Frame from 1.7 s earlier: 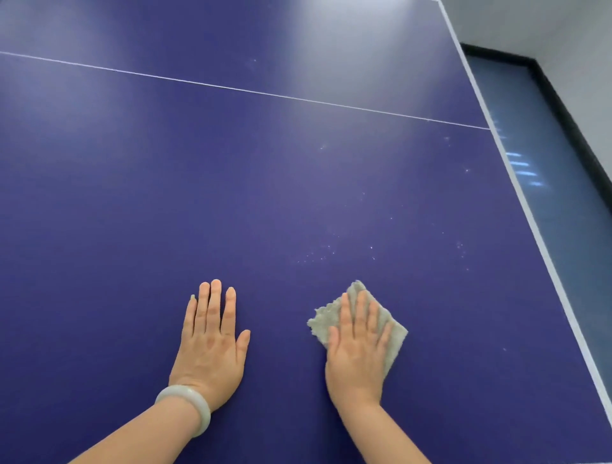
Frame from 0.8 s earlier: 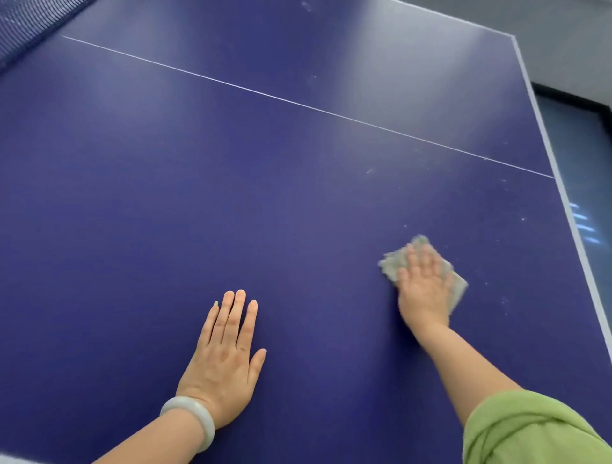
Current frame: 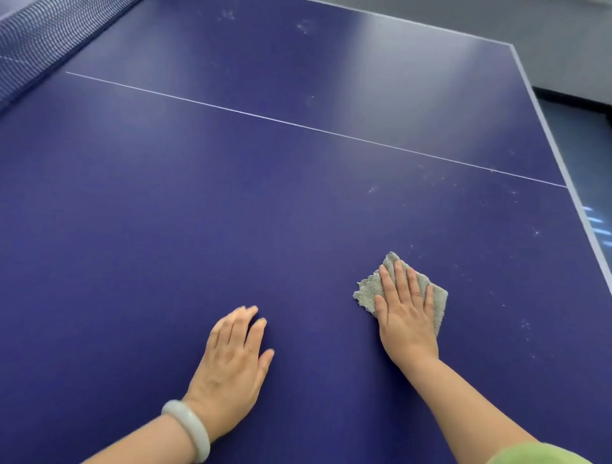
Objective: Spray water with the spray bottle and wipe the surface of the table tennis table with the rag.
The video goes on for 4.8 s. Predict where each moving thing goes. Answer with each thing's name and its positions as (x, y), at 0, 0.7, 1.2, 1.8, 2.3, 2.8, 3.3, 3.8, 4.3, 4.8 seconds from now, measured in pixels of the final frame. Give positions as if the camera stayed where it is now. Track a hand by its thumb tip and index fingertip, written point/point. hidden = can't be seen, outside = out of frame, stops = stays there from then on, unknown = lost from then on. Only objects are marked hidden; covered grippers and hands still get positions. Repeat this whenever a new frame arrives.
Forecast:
grey-green rag: (402, 293) (429, 261) (436, 227) (431, 184) (432, 166) (412, 195) (358, 204) (388, 249) (388, 275) (376, 280)
left hand: (269, 345)/(255, 330) (303, 227)/(283, 206) (301, 230)/(279, 214) (300, 229)/(280, 212) (300, 230)/(280, 213) (302, 230)/(282, 214) (302, 227)/(283, 211) (301, 226)/(284, 202) (304, 228)/(285, 206) (296, 316)/(280, 284)
right hand: (383, 297)/(388, 267) (408, 256)/(419, 236) (420, 220)/(430, 203) (415, 180)/(424, 164) (415, 159)/(427, 150) (393, 191)/(401, 174) (340, 208)/(338, 186) (371, 255)/(370, 228) (365, 277)/(376, 251) (352, 280)/(365, 251)

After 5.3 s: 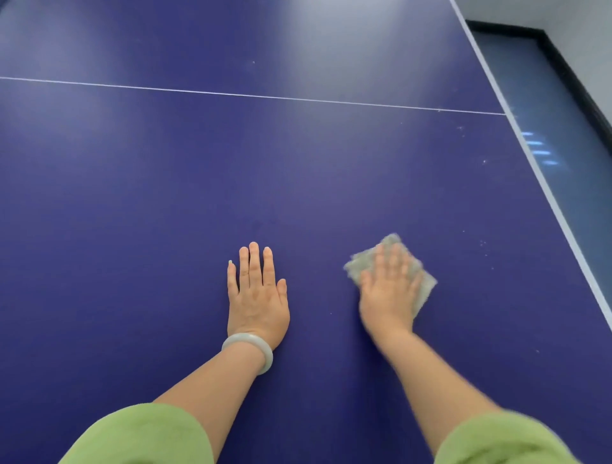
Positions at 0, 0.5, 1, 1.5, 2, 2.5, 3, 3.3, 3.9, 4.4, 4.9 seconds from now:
grey-green rag: (390, 274) (381, 301) (409, 330) (470, 372) (550, 408) outside outside outside (543, 395) (530, 370) (549, 328)
left hand: (278, 279)/(261, 249) (277, 279)/(261, 247) (277, 279)/(261, 247) (286, 278)/(262, 249) (407, 339)/(383, 300) (405, 340)/(382, 302) (424, 302)/(396, 272) (423, 301)/(394, 274) (423, 301)/(393, 274) (430, 301)/(395, 273) (430, 302)/(393, 274)
right hand: (371, 270)/(385, 247) (360, 299)/(375, 270) (385, 322)/(403, 294) (443, 367)/(457, 339) (523, 402)/(532, 375) (585, 414)/(588, 384) (593, 432)/(583, 390) (599, 346)/(585, 311) (518, 411)/(504, 369) (510, 385)/(498, 347) (529, 340)/(519, 306)

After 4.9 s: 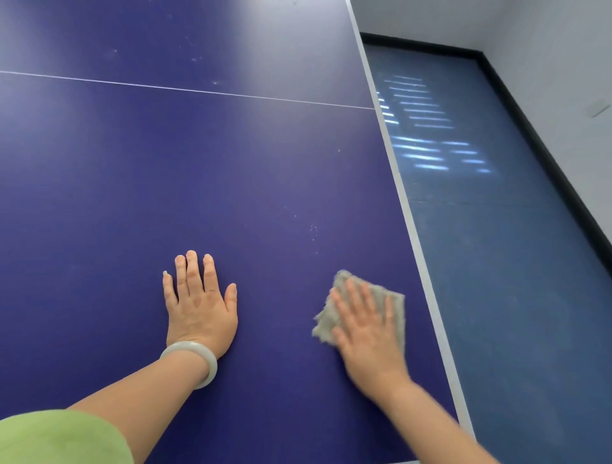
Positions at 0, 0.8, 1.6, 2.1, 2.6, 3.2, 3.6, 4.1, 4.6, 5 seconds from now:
grey-green rag: (361, 313) (358, 234) (350, 218) (370, 236) (383, 287) (406, 291) (395, 265) (390, 215) (381, 160) (342, 115)
left hand: (229, 286)/(202, 258) (229, 284)/(203, 264) (228, 287)/(202, 264) (228, 286)/(202, 265) (227, 283)/(200, 258) (317, 315)/(279, 299) (313, 318)/(277, 309) (313, 317)/(277, 309) (325, 218)/(292, 229) (325, 212)/(293, 233)
right hand: (339, 326)/(338, 291) (338, 237)/(340, 215) (327, 214)/(340, 194) (350, 235)/(359, 215) (365, 295)/(365, 266) (393, 311)/(374, 285) (389, 288)/(365, 266) (387, 233)/(362, 214) (376, 175)/(356, 160) (333, 122)/(321, 102)

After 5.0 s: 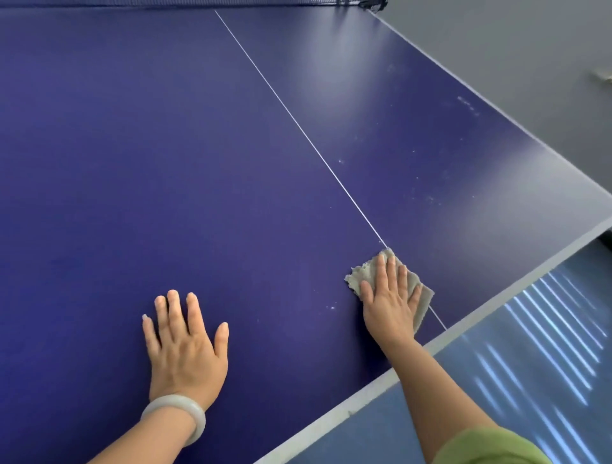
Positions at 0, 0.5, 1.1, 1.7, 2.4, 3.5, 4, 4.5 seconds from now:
grey-green rag: (389, 288) (370, 252) (355, 311) (306, 374) (228, 351) (276, 245) (223, 264) (122, 294)
left hand: (220, 326)/(186, 304) (220, 325)/(185, 303) (220, 325)/(187, 304) (218, 324)/(188, 301) (159, 420)/(119, 369) (255, 347)/(185, 297) (220, 363)/(174, 306) outside
right hand: (368, 281)/(384, 254) (351, 254)/(352, 230) (332, 319)/(337, 287) (281, 390)/(286, 353) (203, 371)/(195, 330) (265, 263)/(244, 240) (206, 285)/(190, 259) (90, 313)/(85, 280)

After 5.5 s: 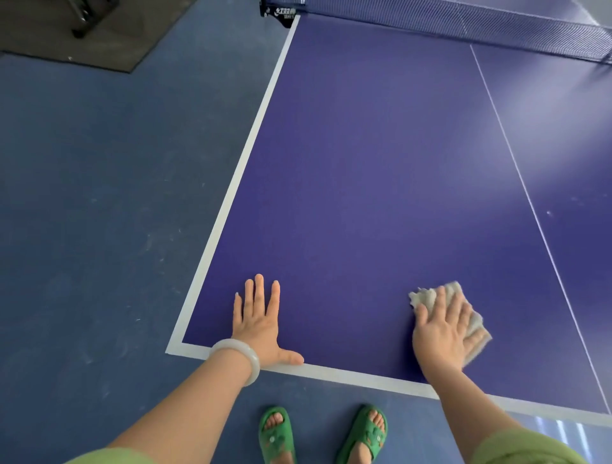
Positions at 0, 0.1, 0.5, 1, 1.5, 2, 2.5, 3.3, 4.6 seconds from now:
grey-green rag: (449, 320) (438, 330) (392, 286) (474, 342) (560, 370) (608, 393) outside outside (610, 350)
left hand: (302, 358)/(274, 281) (302, 357)/(274, 280) (300, 357)/(275, 280) (300, 353)/(282, 282) (441, 349)/(417, 301) (495, 361)/(481, 312) (551, 383)/(523, 319) (550, 383)/(527, 319) (551, 373)/(539, 289)
right hand: (425, 306)/(444, 288) (415, 313)/(438, 299) (372, 287)/(379, 263) (454, 339)/(462, 315) (537, 365)/(544, 340) (585, 390)/(584, 362) outside (589, 380)/(579, 345) (587, 351)/(576, 322)

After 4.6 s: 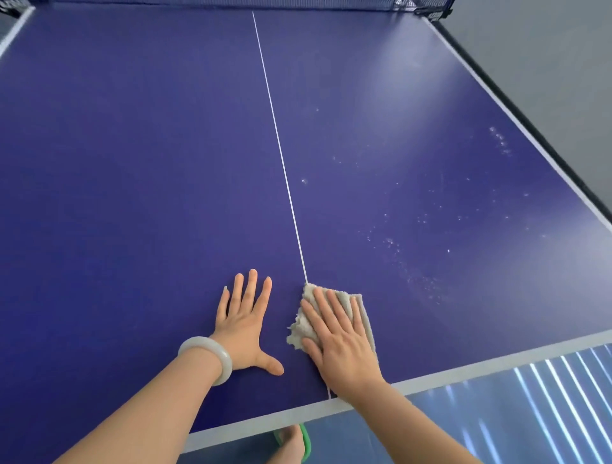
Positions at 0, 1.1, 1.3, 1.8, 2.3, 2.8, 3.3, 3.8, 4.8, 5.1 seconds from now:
grey-green rag: (333, 323) (424, 274) (405, 280) (436, 225) (416, 251) (409, 294) (406, 307) (412, 321) (490, 304) (561, 307)
left hand: (283, 369)/(266, 276) (364, 299)/(327, 275) (360, 300)/(326, 275) (356, 294)/(326, 270) (352, 295)/(325, 269) (347, 292)/(325, 268) (344, 292)/(324, 269) (346, 296)/(325, 270) (415, 293)/(398, 267) (441, 286)/(408, 266)
right hand: (305, 334)/(307, 301) (404, 277)/(411, 253) (383, 290)/(385, 261) (417, 229)/(417, 209) (400, 262)/(392, 239) (393, 307)/(389, 277) (388, 322)/(385, 289) (394, 335)/(392, 301) (471, 314)/(466, 286) (541, 316)/(534, 289)

